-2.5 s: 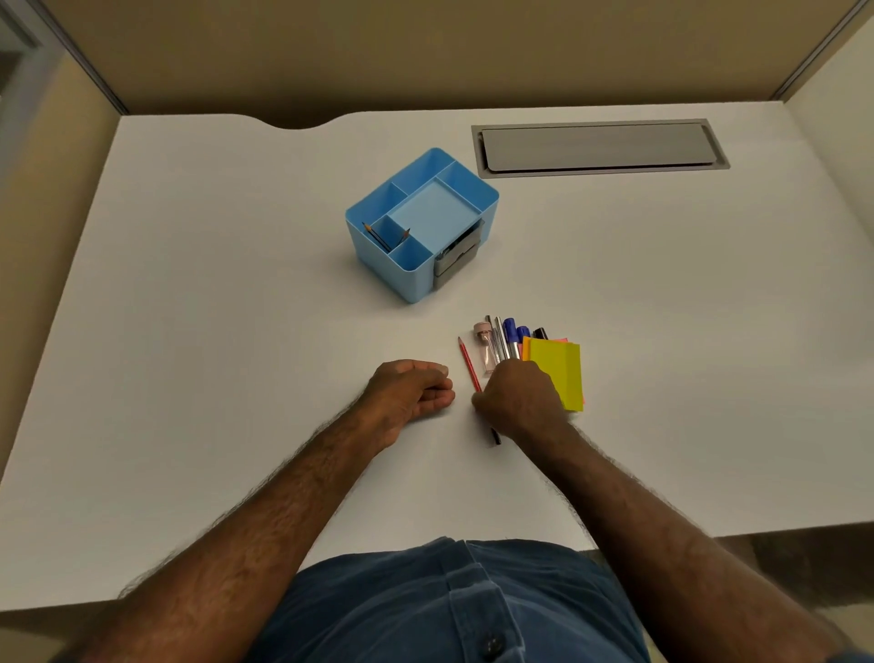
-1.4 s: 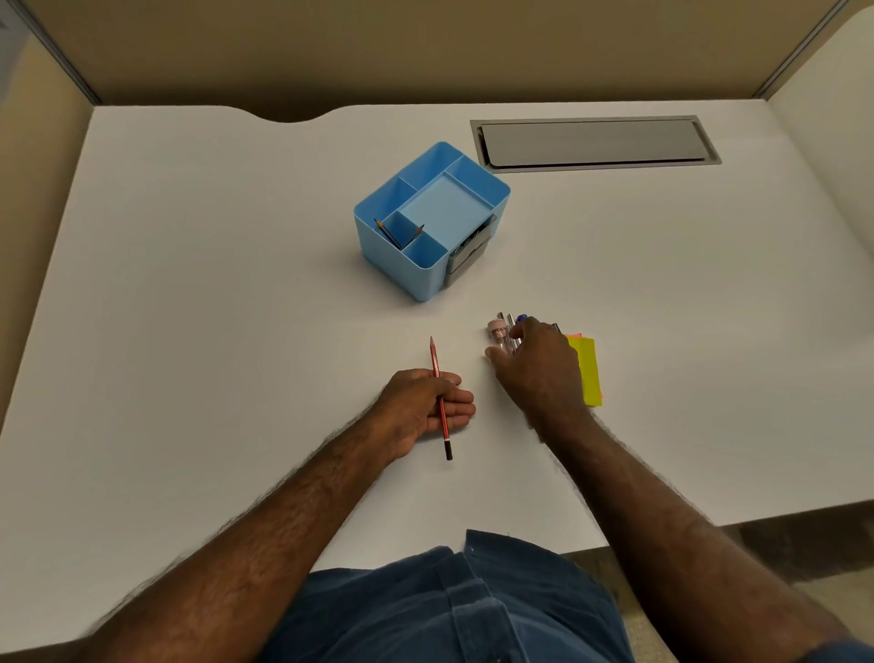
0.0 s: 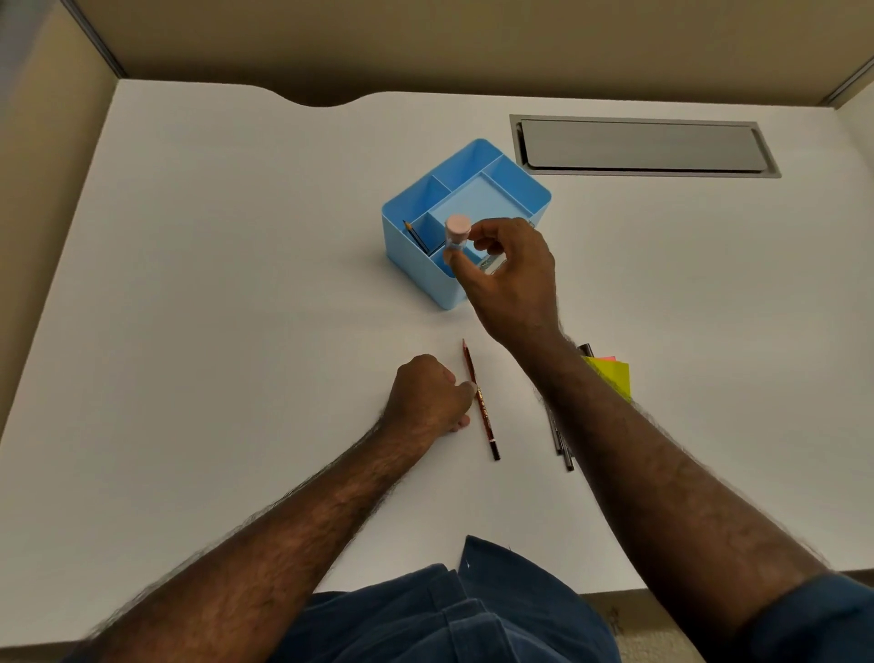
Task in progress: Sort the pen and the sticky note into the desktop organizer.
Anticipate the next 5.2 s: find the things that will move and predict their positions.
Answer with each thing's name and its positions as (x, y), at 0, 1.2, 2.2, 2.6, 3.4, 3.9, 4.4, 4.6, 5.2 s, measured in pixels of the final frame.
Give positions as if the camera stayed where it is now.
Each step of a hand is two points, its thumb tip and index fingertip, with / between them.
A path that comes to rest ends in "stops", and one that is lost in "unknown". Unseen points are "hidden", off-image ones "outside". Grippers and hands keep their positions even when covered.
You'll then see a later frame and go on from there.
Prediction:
red pencil: (481, 399) (483, 416) (473, 397) (471, 409) (481, 407) (496, 401) (506, 401) stops
small pink-capped bottle: (456, 239) (415, 275) stops
gray striped pencil: (557, 382) (557, 382) (557, 382) (557, 382) (557, 382) (557, 382) (577, 401) (569, 396) (538, 402)
black-capped marker: (587, 351) (587, 351) (587, 351) (587, 351) (614, 363) (652, 381) stops
stack of colorful sticky notes: (612, 379) (612, 379) (612, 379) (612, 379) (653, 378) (682, 369) stops
left hand: (471, 378)/(448, 382) (453, 377)/(435, 371) (473, 369)/(471, 389) (480, 382)/(486, 398) (490, 379)/(496, 396) (502, 371)/(510, 388) (512, 373)/(518, 387) (516, 380)/(517, 391) (513, 385)/(518, 384)
right hand: (453, 246)/(474, 236) (411, 307)/(422, 280) (460, 397)/(479, 394) (519, 403)/(525, 401) (601, 379)/(615, 373) (574, 393)/(583, 399) (559, 410)/(574, 412) (543, 408)/(561, 416) (572, 392)/(589, 388)

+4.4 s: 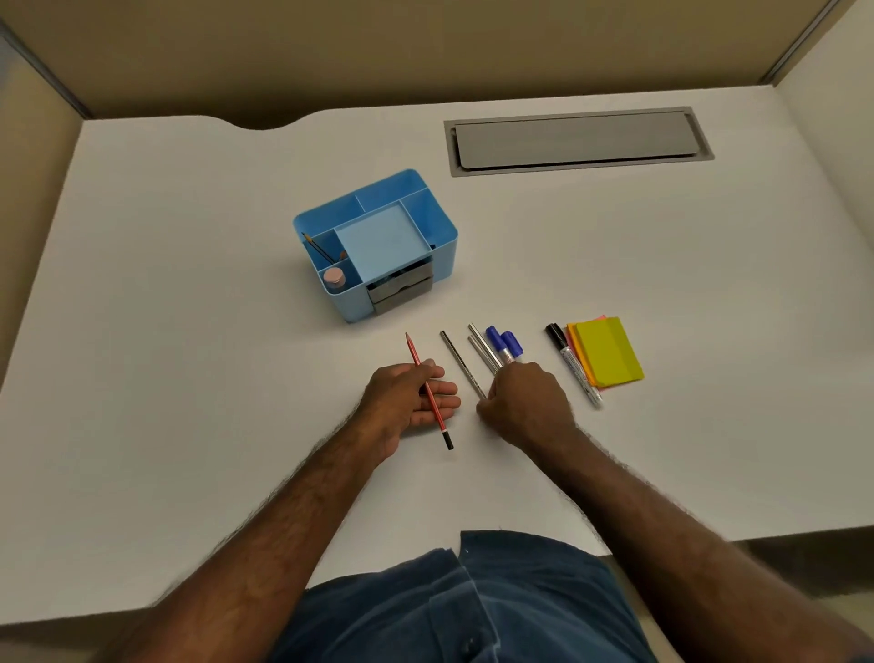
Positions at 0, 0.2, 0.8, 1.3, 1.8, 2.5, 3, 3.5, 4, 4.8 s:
red pencil: (429, 391) (429, 398) (426, 393) (432, 401) (433, 406) (422, 404) (425, 397) (412, 359) (318, 224) (318, 222)
gray striped pencil: (475, 385) (462, 381) (434, 387) (441, 394) (442, 403) (426, 400) (427, 391) (403, 344) (286, 190) (287, 192)
gray striped pencil: (489, 362) (489, 362) (489, 362) (494, 382) (483, 398) (439, 402) (441, 395) (423, 352) (321, 201) (314, 202)
gray striped pencil: (493, 358) (493, 358) (493, 358) (493, 358) (493, 358) (502, 383) (481, 385) (432, 350) (336, 202) (332, 205)
left hand: (432, 365)/(442, 377) (435, 370)/(441, 381) (433, 376)/(441, 375) (439, 386)/(446, 382) (441, 392)/(448, 388) (436, 384)/(440, 382) (438, 380)/(441, 376) (419, 336)/(419, 325) (310, 203)/(314, 186) (313, 206)/(314, 190)
right hand: (483, 397)/(499, 398) (464, 396)/(483, 402) (492, 379)/(511, 374) (495, 386)/(508, 390) (471, 398)/(493, 401) (492, 372)/(508, 370) (474, 386)/(493, 390) (428, 355)/(435, 360) (327, 226)/(330, 215) (317, 215)/(325, 206)

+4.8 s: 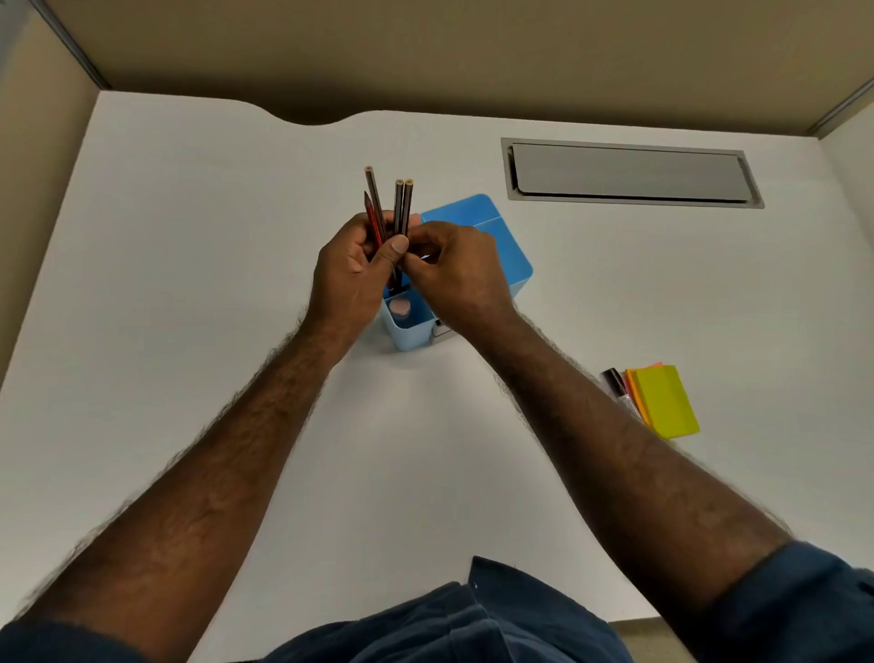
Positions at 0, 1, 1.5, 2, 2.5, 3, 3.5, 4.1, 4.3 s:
red pencil: (380, 242) (385, 263) stops
blue-capped white marker: hidden hidden (581, 405) (577, 413) (539, 448) (534, 452) (554, 455) stops
blue-capped white marker: (595, 397) (595, 397) (595, 397) (595, 397) (595, 397) (604, 414) (569, 443) (561, 446) (558, 444)
left hand: (398, 235)/(397, 217) (439, 270)/(405, 228) (554, 401)/(545, 369) (561, 431)/(546, 413) (544, 415)/(548, 419) (547, 432)/(537, 421) (570, 430)/(564, 416) (568, 429)/(559, 422) (566, 430)/(557, 419)
right hand: (399, 245)/(403, 234) (537, 338)/(544, 324) (575, 434)/(587, 428) (586, 427)/(598, 423) (559, 441)/(569, 438) (607, 432)/(623, 428) (577, 461)/(585, 456) (630, 415)/(651, 411) (634, 418)/(647, 422)

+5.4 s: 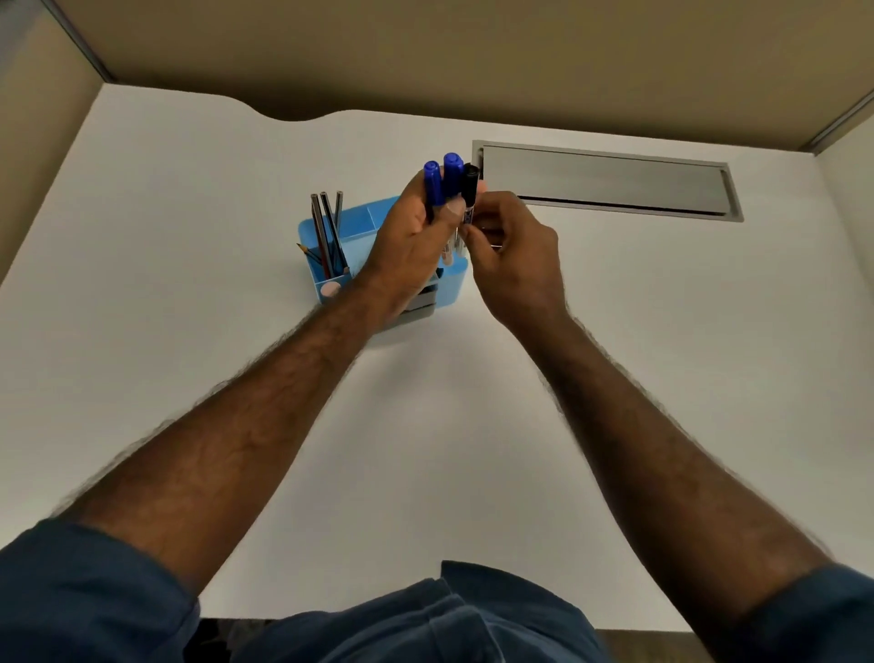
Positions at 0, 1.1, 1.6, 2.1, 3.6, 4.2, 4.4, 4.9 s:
blue-capped white marker: (436, 205) hidden (439, 264) stops
blue-capped white marker: (452, 200) hidden (439, 252) stops
black-capped marker: (467, 209) hidden (452, 258) stops
stack of colorful sticky notes: (605, 414) (605, 414) (600, 412) (606, 413) (550, 384) (500, 326) (488, 292) (438, 169)
left hand: (455, 199)/(451, 176) (487, 283)/(472, 248) (531, 407)/(526, 381) (553, 416)/(547, 400) (519, 389)/(518, 380) (466, 320)/(462, 301) (452, 286)/(444, 264) (406, 160)/(399, 147)
right hand: (466, 223)/(474, 203) (541, 323)/(554, 298) (603, 414)/(624, 384) (623, 402)/(625, 383) (587, 377)/(588, 375) (538, 312)/(530, 309) (523, 277)/(519, 262) (465, 169)/(469, 153)

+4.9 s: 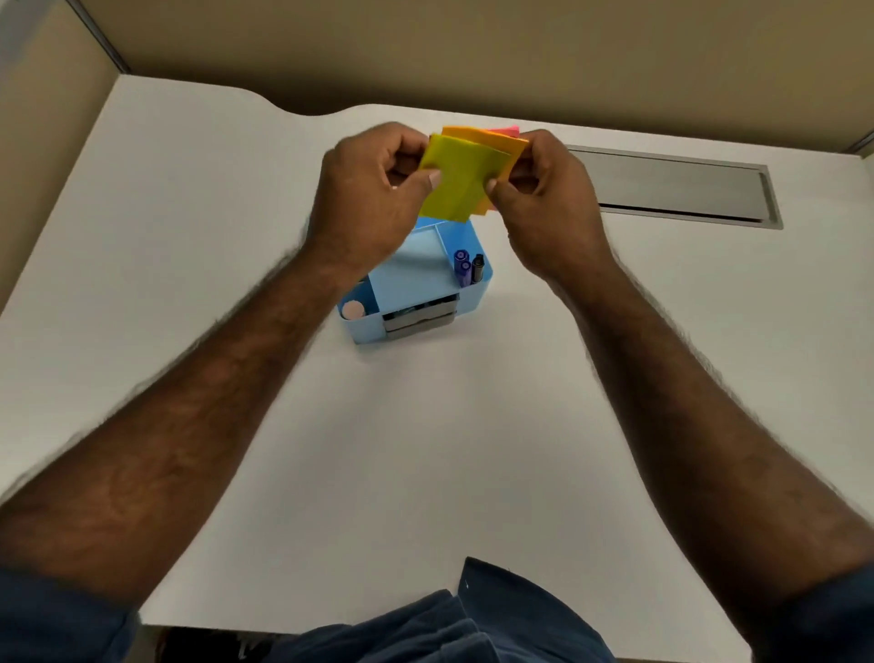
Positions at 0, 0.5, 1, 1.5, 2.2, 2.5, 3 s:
blue desktop organizer: (411, 272) (411, 272) (411, 272) (411, 272) (401, 263) (405, 220) (429, 138)
stack of colorful sticky notes: (466, 172) (431, 175) (429, 206) (427, 213) stops
left hand: (434, 165)/(426, 150) (410, 170)/(394, 157) (379, 182)/(365, 164) (318, 230)/(293, 197) (335, 288)/(330, 297) (334, 237)/(323, 252) (367, 136)/(352, 137)
right hand: (496, 174)/(500, 156) (456, 159)/(455, 145) (472, 205)/(459, 174) (477, 180)/(461, 172) (479, 242)/(479, 251) (484, 208)/(482, 217) (499, 135)/(495, 142)

